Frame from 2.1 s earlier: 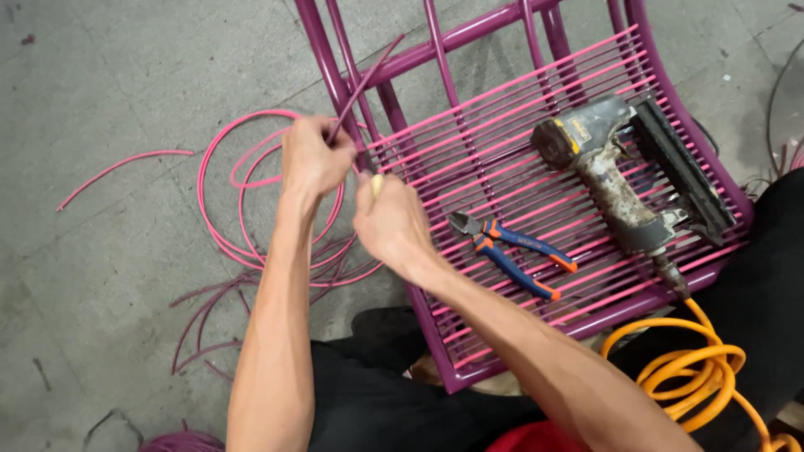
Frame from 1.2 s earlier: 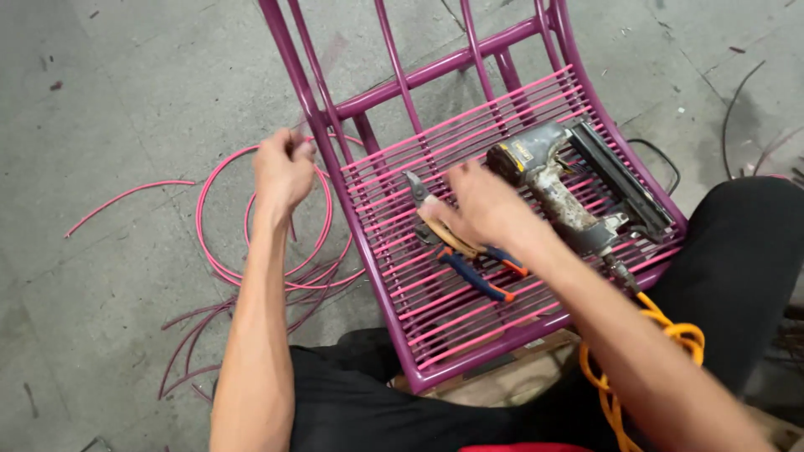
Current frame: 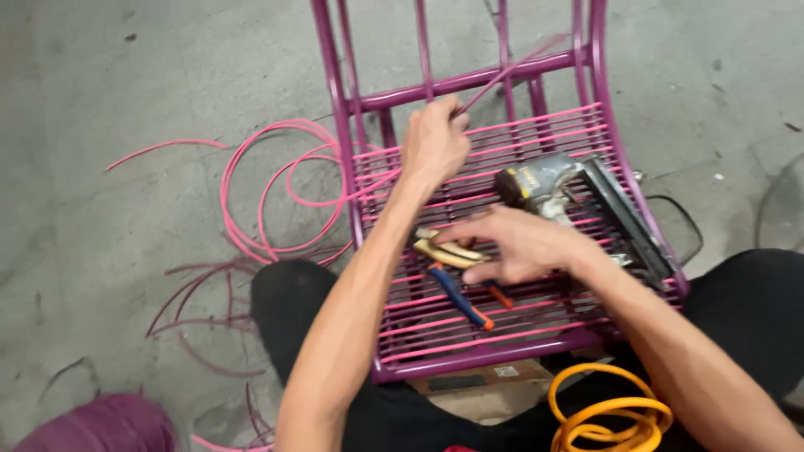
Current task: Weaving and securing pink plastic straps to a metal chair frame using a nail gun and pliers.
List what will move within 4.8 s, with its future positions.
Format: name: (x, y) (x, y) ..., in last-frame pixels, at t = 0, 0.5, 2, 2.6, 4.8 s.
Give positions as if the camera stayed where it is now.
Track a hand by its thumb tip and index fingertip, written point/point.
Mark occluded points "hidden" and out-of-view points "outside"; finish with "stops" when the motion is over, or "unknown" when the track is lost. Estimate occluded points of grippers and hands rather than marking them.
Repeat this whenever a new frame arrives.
yellow-handled snips: (446, 251) (460, 228) stops
purple plastic strap: (471, 103) (576, 124) (461, 229) (465, 207) hidden
long coiled pink strap: (291, 191) (298, 191) (307, 196) (307, 197) (330, 173)
left hand: (465, 116)/(464, 111) (513, 157)/(516, 153) (399, 137)/(404, 128) (409, 170)/(405, 172) (406, 135)/(407, 132)
right hand: (465, 278)/(440, 240) (568, 114)/(549, 116) (476, 212)/(458, 223) (520, 135)/(524, 134) (711, 201)/(710, 147)

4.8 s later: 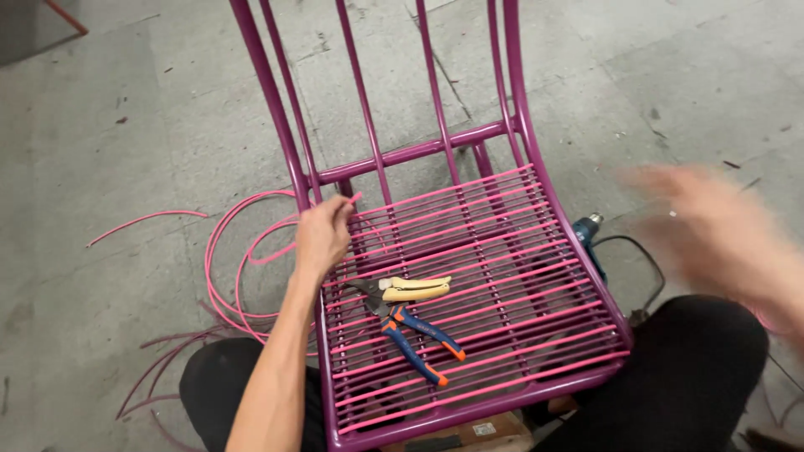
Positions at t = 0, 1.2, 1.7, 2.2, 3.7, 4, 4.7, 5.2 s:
yellow-handled snips: (402, 289) (483, 240) (563, 221) hidden hidden hidden hidden hidden
blue and orange pliers: (412, 336) (505, 267) (567, 232) (585, 255) hidden hidden hidden hidden
teal and black heat gun: (585, 241) (585, 241) (585, 241) (585, 241) (578, 176) (496, 184) (511, 170) (590, 147)
long coiled pink strap: (261, 257) (269, 256) (283, 241) (280, 246) (277, 261) (264, 267) (269, 269) (281, 252)
left hand: (349, 205)/(351, 201) (358, 211)/(349, 215) (354, 214)/(345, 218) (352, 216)/(343, 222) (425, 202)/(418, 202) (390, 198)/(385, 197) (367, 219)/(355, 220) (439, 220)/(421, 192)
right hand: (643, 244)/(633, 193) (505, 287)/(491, 244) (558, 229)/(547, 228) (571, 250)/(586, 256) (621, 194)/(601, 229) (525, 180)/(508, 226) (532, 171)/(520, 210) (618, 137)/(589, 181)

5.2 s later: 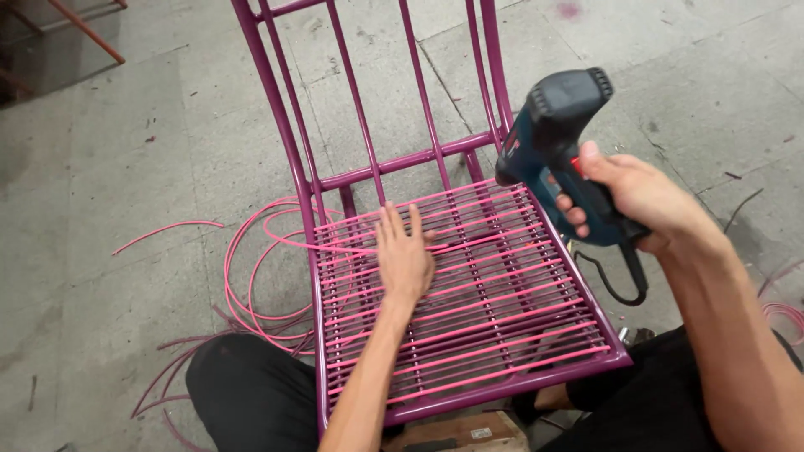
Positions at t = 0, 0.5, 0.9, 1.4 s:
teal and black heat gun: (563, 153) (557, 163) (457, 198) (372, 219)
long coiled pink strap: (274, 261) (269, 266) (260, 286) (252, 290)
left hand: (426, 229)/(408, 203) (446, 251)/(432, 221) (365, 274)/(344, 244) (297, 270)/(290, 256)
right hand: (581, 141)/(558, 185) (575, 151)/(550, 193) (476, 196)/(470, 232) (397, 215)/(388, 251)

